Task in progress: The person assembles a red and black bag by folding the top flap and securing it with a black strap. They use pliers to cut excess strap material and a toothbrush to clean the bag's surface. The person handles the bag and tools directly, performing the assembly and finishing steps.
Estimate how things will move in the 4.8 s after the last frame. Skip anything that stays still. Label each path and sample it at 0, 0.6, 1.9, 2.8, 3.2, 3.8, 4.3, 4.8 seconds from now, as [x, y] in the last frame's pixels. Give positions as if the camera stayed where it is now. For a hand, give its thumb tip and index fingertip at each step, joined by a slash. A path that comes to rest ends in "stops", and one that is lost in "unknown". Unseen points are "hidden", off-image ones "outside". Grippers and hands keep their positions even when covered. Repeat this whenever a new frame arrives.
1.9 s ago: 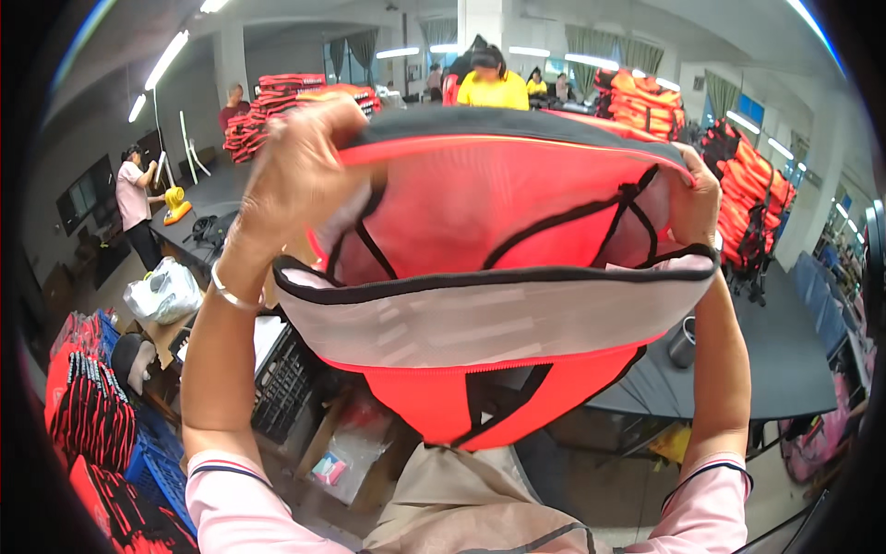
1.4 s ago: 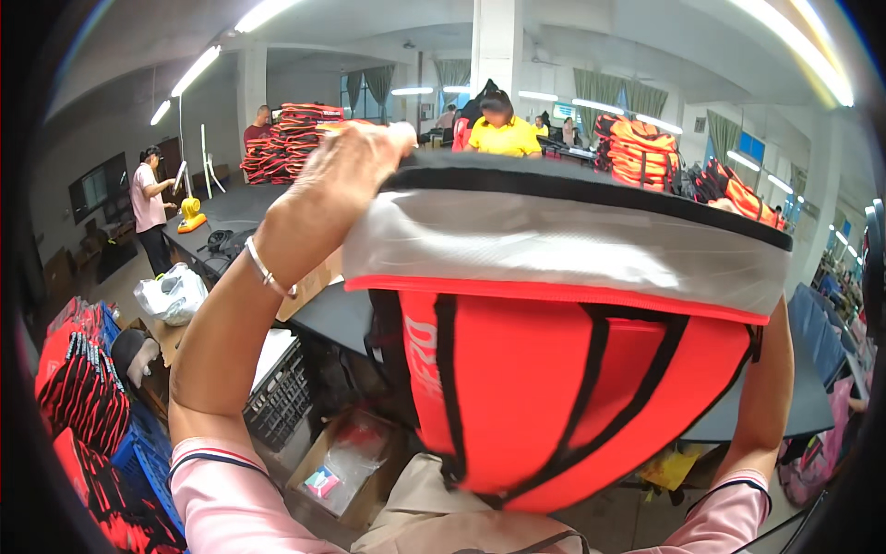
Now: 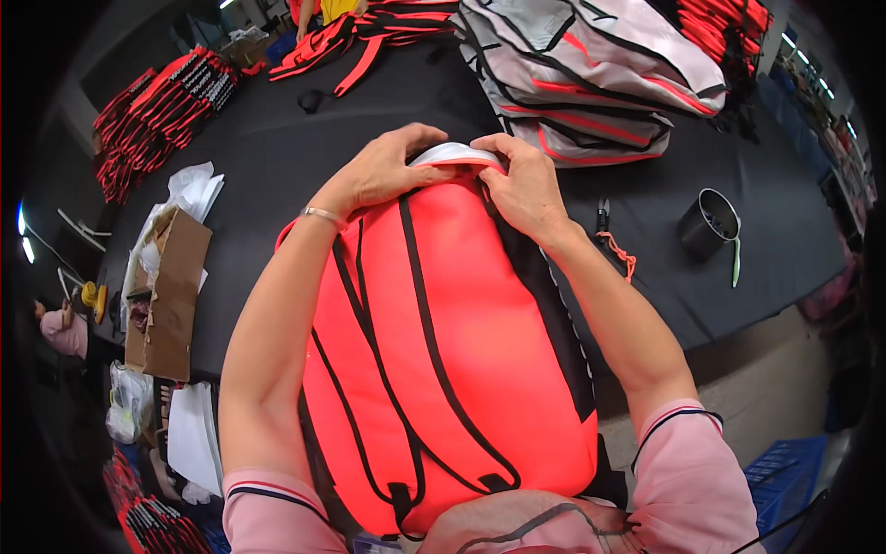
red and black backpack: [443, 339] [494, 415] [475, 430] [385, 429] [386, 416] [356, 459] [343, 485] [348, 470]
left hand: [442, 177]/[436, 139] [396, 301]/[393, 350] [453, 410]/[446, 359] [260, 242]/[284, 193] [188, 321]/[210, 310] [180, 280]/[235, 285] [172, 391]/[223, 402] [169, 374]/[201, 347]
right hand: [487, 165]/[479, 146] [527, 223]/[510, 302] [348, 289]/[409, 319] [330, 175]/[406, 187] [468, 104]/[541, 138] [291, 427]/[344, 352] [448, 427]/[440, 421] [422, 405]/[416, 404]

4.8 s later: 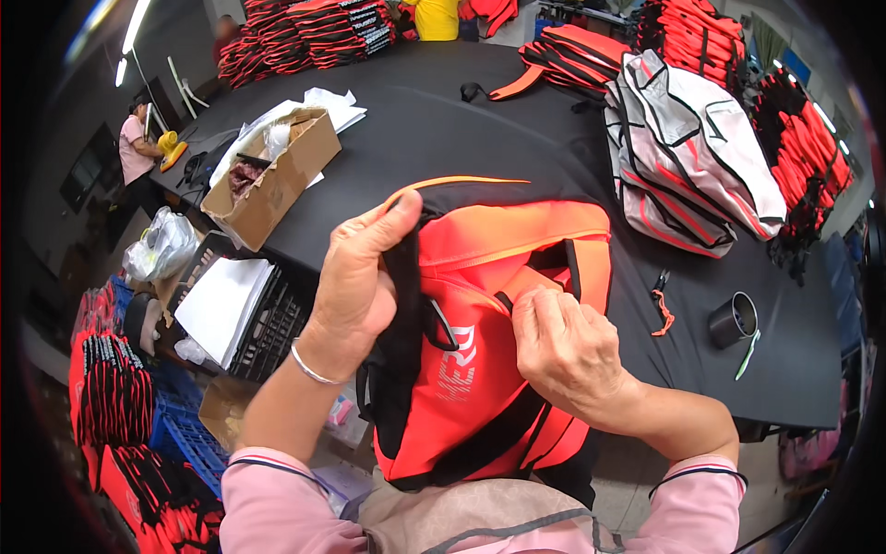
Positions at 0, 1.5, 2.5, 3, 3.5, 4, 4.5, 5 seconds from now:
red and black backpack: [485, 332] [469, 308] [503, 308] [514, 292] [485, 299] [485, 318] [540, 316] [511, 346]
left hand: [407, 194]/[440, 195] [221, 262]/[286, 221] [298, 189]/[332, 204] [320, 186]/[339, 184] [391, 190]/[401, 160] [283, 279]/[311, 274] [370, 368]/[365, 345] [385, 397]/[382, 377]
right hand: [540, 316]/[542, 310] [581, 202]/[566, 183] [631, 208]/[614, 222] [704, 197]/[698, 231] [602, 206]/[587, 178] [596, 203]/[594, 204] [604, 247]/[630, 220] [656, 286]/[670, 280]

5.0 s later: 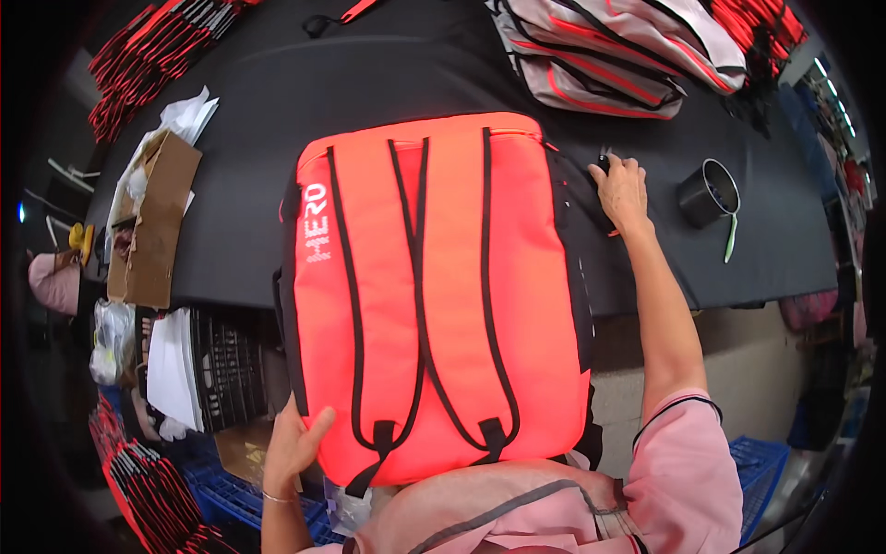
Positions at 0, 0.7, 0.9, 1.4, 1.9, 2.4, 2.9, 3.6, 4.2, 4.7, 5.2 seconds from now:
red and black backpack: [436, 298] [447, 290] [437, 276] [429, 272] [435, 293] [436, 294] [441, 295] [441, 287] stops
black thread snips with orange cord: [605, 163] [608, 129] [527, 105] [549, 109] [521, 146] [526, 158] [522, 159] [495, 184] [489, 165] [501, 146] [496, 153]
left hand: [324, 411]/[314, 390] [458, 198]/[485, 176] [387, 37]/[370, 49] [458, 203]/[443, 142] [491, 251]/[483, 204] [467, 217]/[473, 202] [472, 203]/[471, 197] [466, 205]/[466, 198] [482, 227]/[481, 222] [489, 245]/[492, 235] [482, 246]/[491, 231]
right hand: [596, 168]/[611, 156] [607, 146]/[602, 132] [532, 116]/[530, 106] [537, 110]/[542, 102] [510, 174]/[514, 145] [513, 183]/[520, 151] [511, 184]/[520, 151] [501, 187]/[513, 175] [497, 164]/[513, 158] [483, 185]/[506, 144] [494, 189]/[505, 150]

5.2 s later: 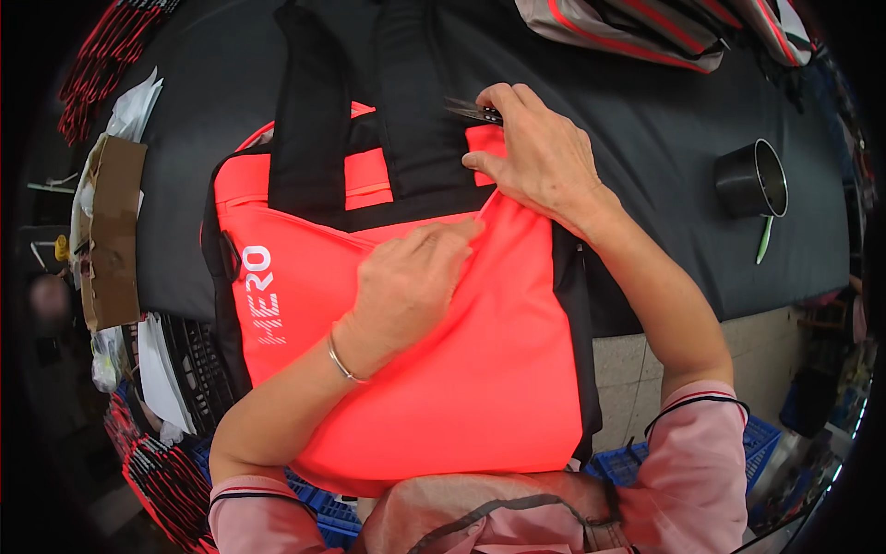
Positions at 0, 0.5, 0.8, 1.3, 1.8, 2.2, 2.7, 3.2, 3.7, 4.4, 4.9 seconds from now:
red and black backpack: [408, 305] [411, 302] [396, 311] [392, 305] [394, 310] [394, 305] [391, 306] [382, 304] [382, 300] [399, 304] [408, 296]
black thread snips with orange cord: [479, 112] [502, 113] [493, 120] [380, 208] [392, 223] [375, 175] [372, 201] [395, 148] [412, 131] [399, 160] [312, 200]
left hand: [457, 250]/[469, 233] [386, 233]/[363, 198] [326, 283]/[310, 261] [329, 231]/[323, 211] [326, 215]/[327, 207] [325, 219]/[321, 213] [327, 217]/[324, 214] [372, 411]/[368, 410] [292, 237]/[291, 234] [299, 222]/[293, 222] [295, 225]/[290, 220]
right hand: [476, 164]/[492, 108] [492, 150]/[506, 108] [487, 153]/[498, 111] [385, 212]/[391, 184] [400, 228]/[400, 204] [373, 198]/[392, 166] [380, 205]/[389, 185] [368, 164]/[397, 157] [391, 145]/[415, 152] [387, 169]/[405, 168] [325, 201]/[330, 176]

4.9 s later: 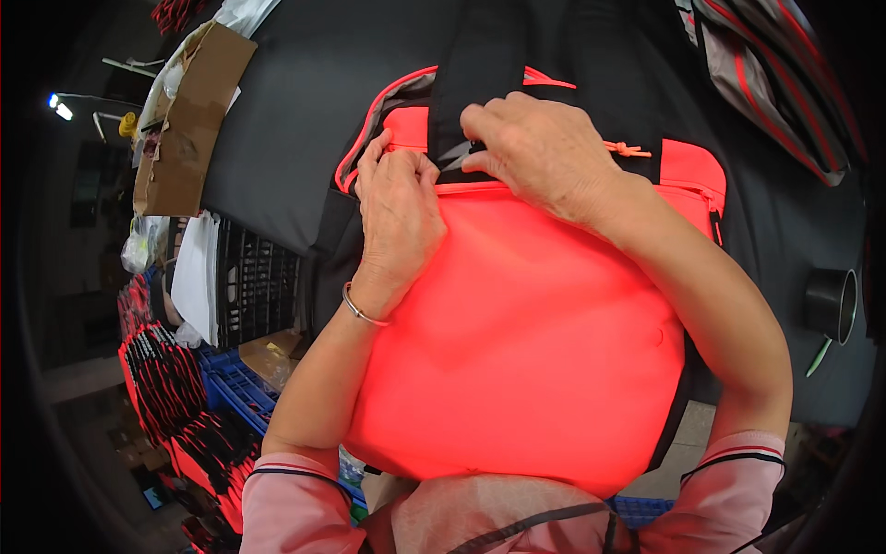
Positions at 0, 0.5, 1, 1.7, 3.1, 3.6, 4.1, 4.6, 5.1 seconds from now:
red and black backpack: [523, 291] [503, 297] [511, 293] [509, 298] [456, 311] [447, 362] [425, 384] [456, 338] [524, 303]
black thread snips with orange cord: [461, 155] [456, 160] [458, 156] [474, 154] [394, 159] [400, 137] [358, 291] [414, 341] [412, 318]
left hand: [425, 175]/[422, 167] [429, 172]/[427, 165] [430, 175]/[427, 165] [451, 206]/[452, 198] [381, 276]/[337, 246] [386, 414]/[384, 351] [396, 399]/[364, 369] [403, 391]/[372, 379] [407, 391]/[376, 368]
right hand: [476, 162]/[490, 138] [472, 163]/[482, 150] [471, 161]/[485, 143] [485, 157]/[500, 140] [369, 194]/[408, 163] [378, 166]/[399, 141] [356, 321]/[356, 287] [413, 327]/[384, 313] [396, 318]/[385, 305]

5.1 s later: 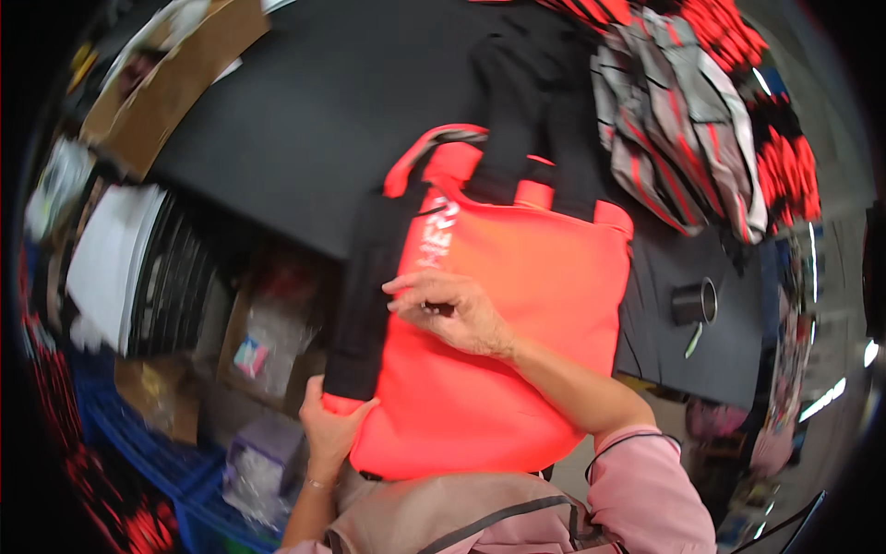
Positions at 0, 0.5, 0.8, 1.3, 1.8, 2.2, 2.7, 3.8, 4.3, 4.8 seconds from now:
red and black backpack: [485, 312] [487, 318] [494, 305] [565, 321] [569, 345] [566, 337] [573, 334] [549, 343] [520, 361] [510, 370]
black thread snips with orange cord: [433, 306] [604, 157] [610, 142] [611, 249] [627, 295] [640, 361] [624, 363] [511, 428] [629, 413] [572, 430]
left hand: [373, 401]/[339, 380] [453, 275]/[475, 216] [530, 209]/[524, 181] [633, 125]/[592, 102] [597, 346]/[617, 323] [605, 352]/[611, 336] [604, 359]/[611, 349] [617, 306]/[609, 281] [519, 480]/[510, 466] [509, 474]/[494, 456]
right hand: [416, 307]/[407, 296] [591, 148]/[587, 161] [587, 144]/[586, 147] [614, 251]/[616, 231] [611, 298]/[601, 304] [643, 358]/[634, 352] [626, 366]/[624, 364] [526, 428]/[526, 422] [620, 408]/[614, 403] [548, 438]/[548, 433]

